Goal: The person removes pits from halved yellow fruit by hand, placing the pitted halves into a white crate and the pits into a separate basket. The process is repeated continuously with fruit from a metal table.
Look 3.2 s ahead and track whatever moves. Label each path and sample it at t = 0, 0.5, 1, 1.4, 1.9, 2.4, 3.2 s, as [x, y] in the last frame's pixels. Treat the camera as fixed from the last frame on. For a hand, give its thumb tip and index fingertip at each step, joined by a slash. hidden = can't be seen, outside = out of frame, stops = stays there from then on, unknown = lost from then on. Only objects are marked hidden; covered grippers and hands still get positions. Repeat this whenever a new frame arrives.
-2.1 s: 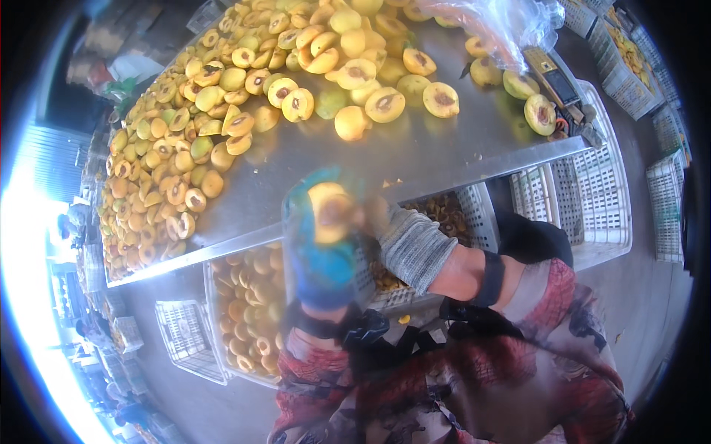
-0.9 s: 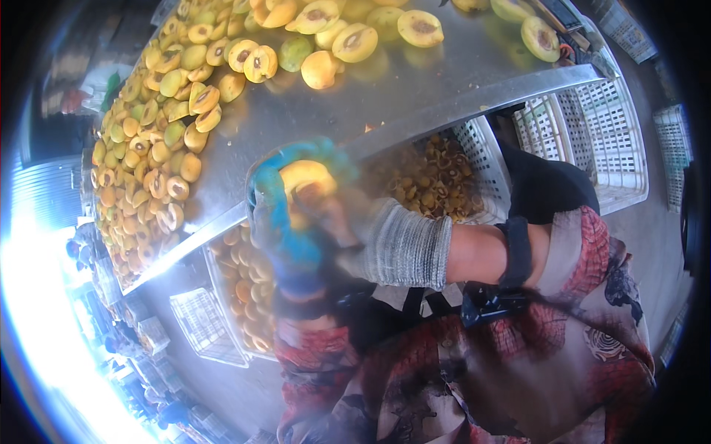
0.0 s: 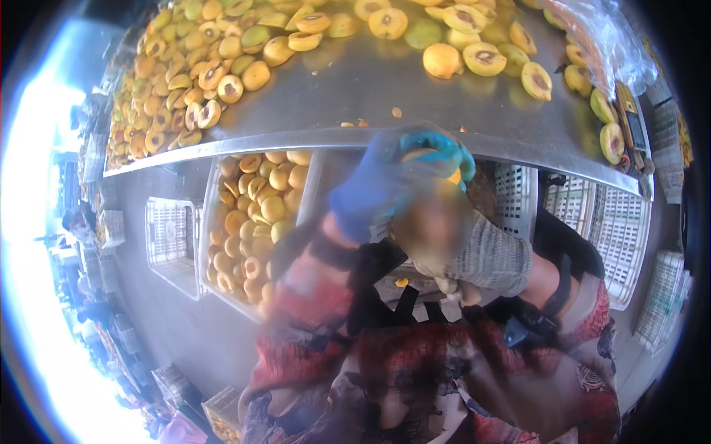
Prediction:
yellow peach half: [433, 164] [419, 152] [349, 135] hidden hidden hidden hidden
wooden-handled pitting knife: [417, 210] [430, 222] [445, 204] [435, 203] [434, 207] [425, 217] hidden
left hand: [448, 168]/[455, 150] [416, 139]/[447, 126] [297, 99]/[359, 92] [256, 221]/[247, 209] [248, 210]/[243, 201] [230, 215]/[225, 209] [459, 82]/[450, 47]
right hand: [426, 264]/[411, 225] [424, 274]/[423, 261] [453, 216]/[440, 203] [444, 216]/[434, 200] [444, 220]/[437, 215] [433, 227]/[424, 215] [443, 253]/[437, 236]

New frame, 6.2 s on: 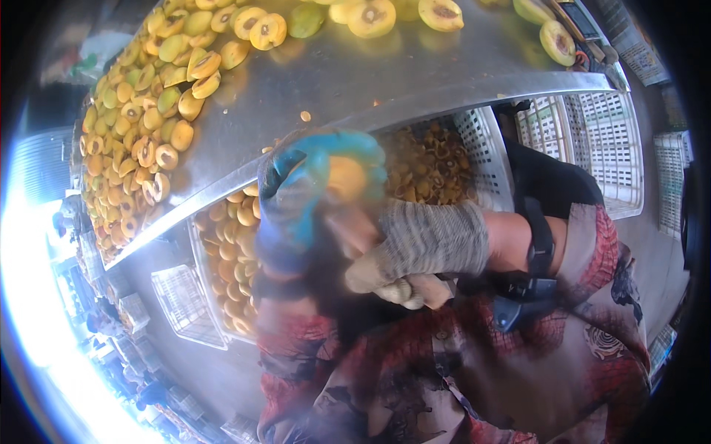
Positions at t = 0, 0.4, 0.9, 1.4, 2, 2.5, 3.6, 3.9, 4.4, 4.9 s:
yellow peach half: [344, 178] [324, 153] [247, 158] hidden hidden hidden hidden hidden hidden hidden
yellow peach half: [268, 31] [268, 31] [268, 31] [268, 31] [268, 31] [268, 31] [268, 31] [268, 31] [270, 43] [301, 70]
wooden-handled pitting knife: [372, 246] [367, 205] hidden hidden hidden hidden hidden hidden hidden hidden
left hand: [309, 155]/[350, 140] [283, 133]/[333, 115] [291, 135]/[284, 117] [220, 268]/[215, 261] [216, 263]/[207, 258] [224, 273]/[216, 263] [190, 245]/[174, 229] [268, 70]/[264, 28] [264, 40]/[247, 30] [312, 68]/[288, 43]
right hand: [356, 280]/[381, 282] [371, 232]/[363, 219] [414, 174]/[374, 150] [418, 188]/[398, 167] [412, 200]/[394, 182] [409, 205]/[392, 189] [379, 247]/[392, 221] [406, 239]/[393, 230] [415, 245]/[421, 237] [406, 234]/[412, 226]

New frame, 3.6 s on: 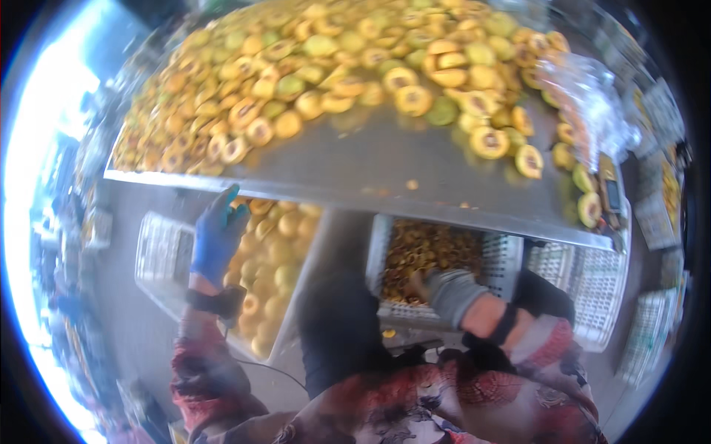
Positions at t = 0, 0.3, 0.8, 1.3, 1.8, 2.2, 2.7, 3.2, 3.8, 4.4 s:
yellow peach half: [413, 100] [413, 100] [399, 104] [418, 144] [461, 223] [431, 193] [390, 191] [406, 205] [405, 220] [420, 207]
wooden-handled pitting knife: hidden hidden hidden hidden [505, 205] [463, 192] [437, 208] [424, 224] [409, 241] [430, 240]
left hand: [242, 217]/[235, 193] [419, 137]/[433, 105] [400, 100]/[391, 80] [428, 149]/[421, 118] [472, 227]/[468, 193] [418, 182]/[435, 171] [366, 169]/[402, 161] [422, 197]/[417, 173] [422, 209]/[413, 185] [432, 203]/[431, 179]
right hand: [411, 305]/[424, 290] [432, 307]/[424, 297] [444, 312]/[447, 309] [449, 301]/[448, 298] [488, 219]/[496, 200] [450, 198]/[435, 190] [419, 233]/[432, 202] [420, 229]/[420, 222] [402, 264]/[403, 243] [407, 266]/[417, 233]

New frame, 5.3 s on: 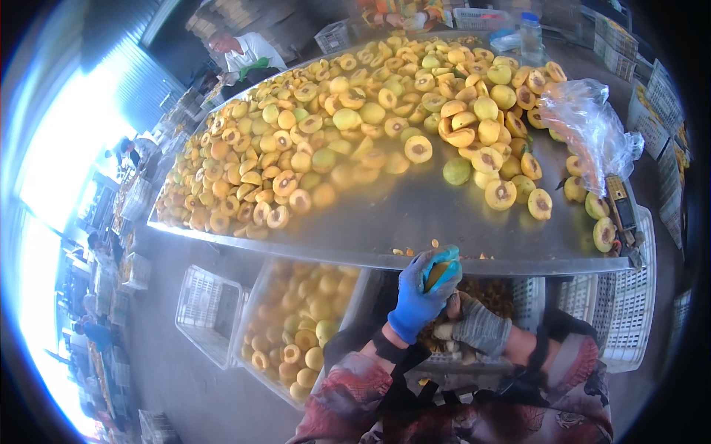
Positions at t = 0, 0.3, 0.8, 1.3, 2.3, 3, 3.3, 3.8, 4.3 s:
yellow peach half: [438, 274] [439, 271] [446, 277] [449, 282] [448, 292] [449, 291] [450, 290] [457, 290] [454, 278]
wooden-handled pitting knife: [453, 305] [452, 310] [449, 326] [449, 327] [453, 342] [451, 340] [450, 337] [455, 340] [448, 319]
left hand: [457, 274]/[455, 259] [458, 278]/[459, 263] [451, 267]/[457, 263] [455, 271]/[460, 267] [453, 282]/[460, 278] [452, 279]/[464, 274] [455, 278]/[465, 274] [462, 278]/[470, 273] [450, 267]/[464, 259]
right hand: [437, 331]/[435, 301] [436, 335]/[432, 310] [431, 336]/[428, 322] [429, 335]/[427, 328] [436, 351]/[440, 357] [443, 341]/[423, 358] [426, 347]/[417, 348] [431, 354]/[422, 352] [434, 339]/[434, 329]

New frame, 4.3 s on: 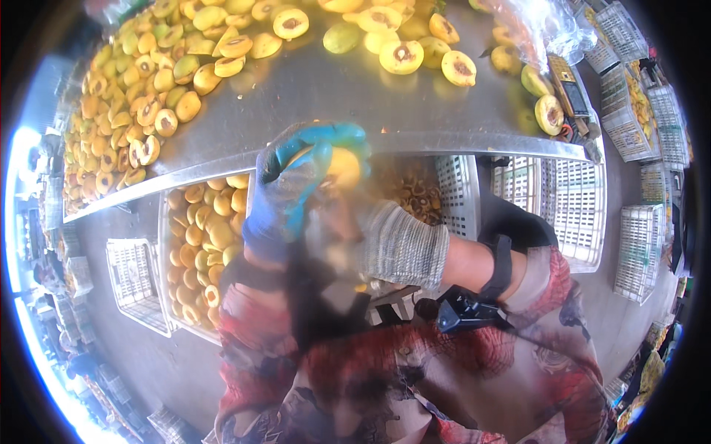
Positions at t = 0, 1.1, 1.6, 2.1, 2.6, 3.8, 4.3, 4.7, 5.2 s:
yellow peach half: [333, 165] [272, 153] [201, 215] [181, 236] hidden hidden hidden hidden hidden
left hand: [318, 149]/[349, 136] [282, 148]/[279, 140] [163, 228]/[160, 226] [182, 244]/[172, 230] [187, 242]/[181, 231] [195, 189]/[182, 151] [318, 45]/[316, 14] outside [410, 13]/outside
right hand: [332, 255]/[330, 240] [372, 187]/[334, 143] [375, 213]/[349, 184] [361, 221]/[336, 195] [359, 231]/[334, 204] [375, 216]/[371, 210] [395, 250]/[394, 233] [408, 240]/[405, 233] [410, 244]/[422, 223]

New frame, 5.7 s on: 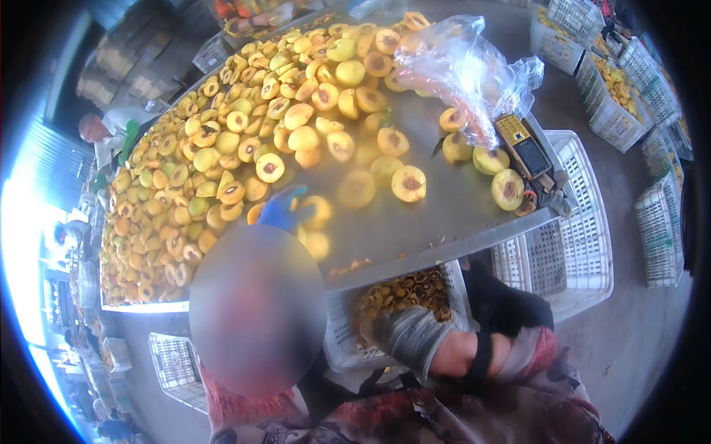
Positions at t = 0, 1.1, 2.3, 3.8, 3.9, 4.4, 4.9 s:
wooden-handled pitting knife: hidden [342, 259] hidden [328, 326] [329, 327] [338, 323] [334, 334]
yellow peach half: hidden [311, 291] [296, 305] [308, 305] [311, 306] [315, 297] [305, 295]
left hand: [308, 208]/[302, 190] [299, 278]/[314, 261] [301, 294]/[285, 275] [288, 294]/[304, 278] [299, 299]/[309, 280] [301, 286]/[306, 273] [322, 293]/[317, 281]
right hand: [374, 343]/[374, 331] [323, 283]/[324, 254] [336, 325]/[333, 305] [322, 337]/[316, 318] [324, 339]/[318, 319] [329, 346]/[323, 326] [322, 359]/[321, 338]

